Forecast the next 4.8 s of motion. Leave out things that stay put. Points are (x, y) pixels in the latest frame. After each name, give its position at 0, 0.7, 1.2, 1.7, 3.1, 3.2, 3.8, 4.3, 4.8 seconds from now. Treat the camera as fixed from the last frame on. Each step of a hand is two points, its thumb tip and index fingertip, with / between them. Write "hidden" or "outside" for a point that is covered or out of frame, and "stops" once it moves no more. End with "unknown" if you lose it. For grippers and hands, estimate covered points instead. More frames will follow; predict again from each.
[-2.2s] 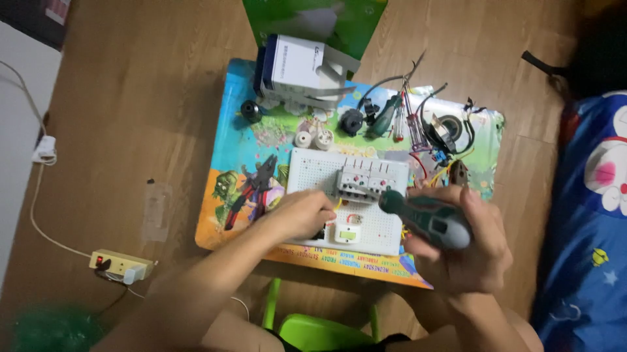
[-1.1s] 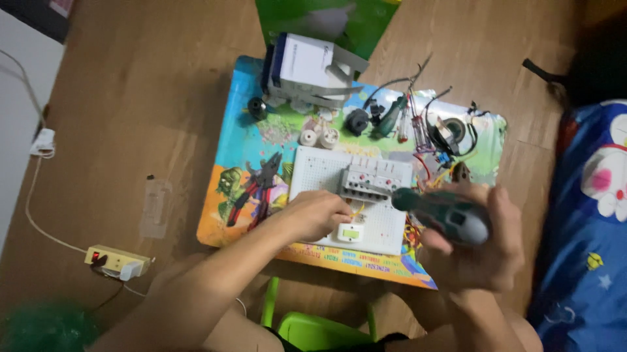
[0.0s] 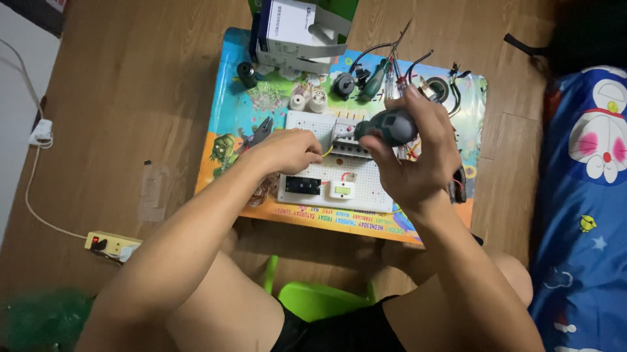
green and grey screwdriver: (380, 128) (358, 126) (345, 129) (346, 131) (350, 126) (350, 130) (356, 128) (360, 126) (344, 132)
short yellow wire: (326, 152) (328, 152) (262, 136) (262, 142) (258, 112) (258, 114) (259, 123) (264, 123) (264, 122)
left hand: (320, 157)/(303, 167) (321, 155)/(303, 162) (300, 153)/(306, 152) (304, 151)/(309, 158) (326, 156)/(317, 162) (319, 163)/(323, 164) (326, 173)/(320, 170) stops
right hand: (365, 139)/(409, 99) (361, 132)/(367, 97) (348, 127)/(362, 93) (373, 132)/(371, 88) (382, 123)/(379, 90) (371, 134)/(376, 99) (384, 130)/(384, 88) (368, 129)/(380, 93) (358, 144)/(360, 101)

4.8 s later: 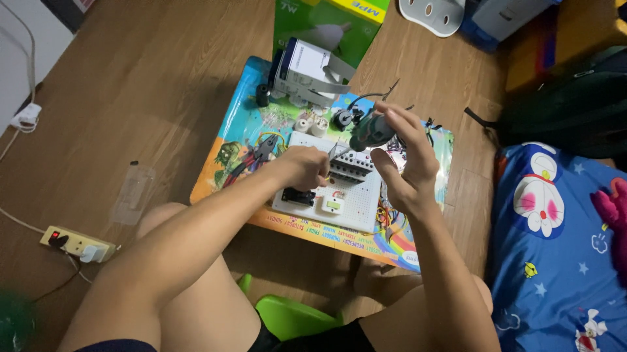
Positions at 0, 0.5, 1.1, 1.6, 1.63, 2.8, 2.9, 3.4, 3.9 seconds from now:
green and grey screwdriver: (367, 134) (372, 138) (378, 136) (370, 136) (370, 137) (382, 135) stops
short yellow wire: (275, 136) (315, 120) (275, 144) (271, 142) (271, 144) (319, 172) (270, 154) (269, 165) (279, 160)
left hand: (325, 186)/(321, 184) (316, 95)/(320, 112) (260, 65)/(262, 82) (265, 63)/(268, 85) (269, 64)/(272, 87) (315, 175)/(301, 180) (310, 174)/(310, 182) (311, 174)/(310, 183) (327, 173)/(313, 181)
right hand: (374, 146)/(385, 111) (372, 151)/(397, 115) (377, 138)/(408, 113) (382, 137)/(401, 114) (382, 138)/(400, 113) (402, 136)/(408, 112) (397, 138)/(407, 114) stops

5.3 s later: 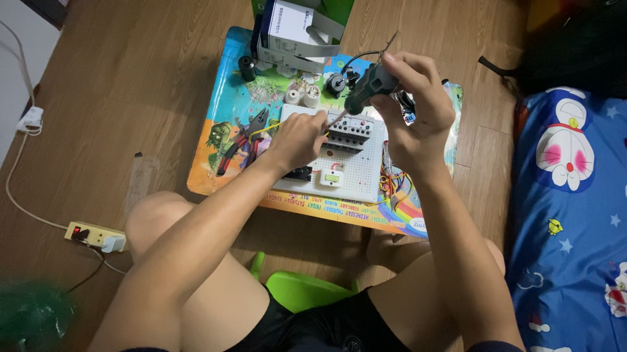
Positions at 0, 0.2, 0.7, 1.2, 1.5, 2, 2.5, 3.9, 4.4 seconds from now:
green and grey screwdriver: (364, 92) (364, 91) (362, 91) (356, 90) (360, 87) (351, 94) (349, 96) (353, 91) (353, 92)
short yellow wire: (273, 126) (272, 118) (274, 109) hidden hidden hidden (268, 118) stops
left hand: (324, 139)/(322, 133) (326, 142)/(331, 106) (327, 142)/(332, 105) (326, 136)/(332, 107) (327, 138)/(336, 107) (325, 139)/(331, 108) stops
right hand: (376, 91)/(386, 61) (377, 91)/(385, 62) (379, 92)/(386, 61) (368, 100)/(381, 63) (356, 93)/(381, 51) (351, 103)/(367, 68) (361, 106)/(369, 70) (361, 93)/(381, 60) (372, 97)/(378, 66)

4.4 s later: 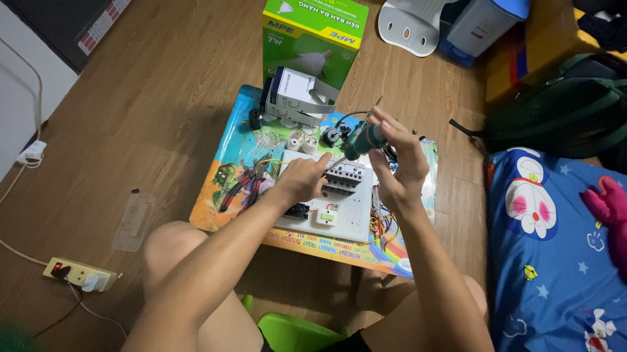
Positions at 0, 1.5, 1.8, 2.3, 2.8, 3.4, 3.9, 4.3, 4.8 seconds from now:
right hand: (373, 149)/(379, 127) (367, 147)/(375, 126) (362, 143)/(378, 123) (369, 155)/(374, 134) (363, 149)/(375, 126) (358, 151)/(368, 131) (352, 145)/(373, 129) (356, 146)/(374, 125) (369, 147)/(377, 126)

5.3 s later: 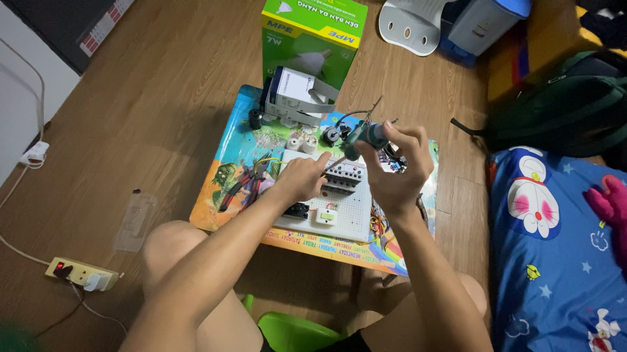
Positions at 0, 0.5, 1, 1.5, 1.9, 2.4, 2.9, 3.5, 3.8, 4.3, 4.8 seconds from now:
right hand: (361, 140)/(382, 122) (370, 149)/(377, 128) (364, 143)/(379, 122) (353, 142)/(378, 125) (364, 147)/(382, 121) (357, 144)/(371, 116) (351, 145)/(367, 116) (353, 143)/(362, 115) (350, 141)/(364, 117) (352, 145)/(361, 118) (348, 146)/(360, 122)

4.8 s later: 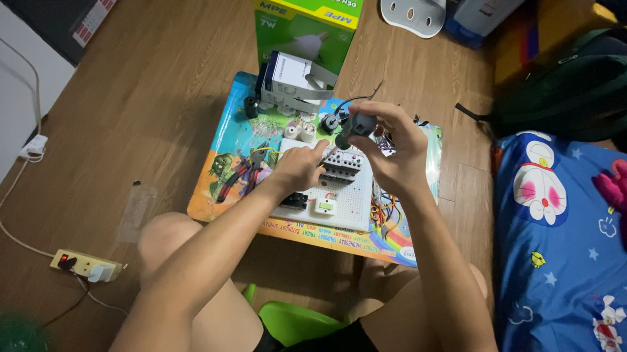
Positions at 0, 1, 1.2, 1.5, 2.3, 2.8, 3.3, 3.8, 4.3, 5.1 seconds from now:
green and grey screwdriver: (350, 132) (356, 133) (355, 129) (335, 115) (356, 117) (335, 120) (320, 140) (323, 140) (309, 136) (341, 125)
short yellow wire: (273, 150) (271, 155) (271, 150) (271, 149) (269, 150) (269, 144) (286, 141) (290, 141) (288, 140) (284, 153)
left hand: (322, 173)/(328, 144) (327, 173)/(328, 144) (335, 171)/(326, 146) (339, 168)/(326, 150) (327, 160)/(328, 145) (322, 163)/(314, 168) (339, 171)/(333, 141) (340, 166)/(335, 141) (342, 170)/(332, 143) (266, 177)/(271, 181)
right hand: (347, 134)/(360, 109) (339, 131)/(351, 113) (334, 138)/(339, 129) (305, 124)/(311, 120) (341, 91)/(347, 110) (329, 90)/(325, 113) (303, 134)/(310, 136) (329, 106)/(337, 124) (310, 98)/(317, 118) (345, 129)/(357, 96)

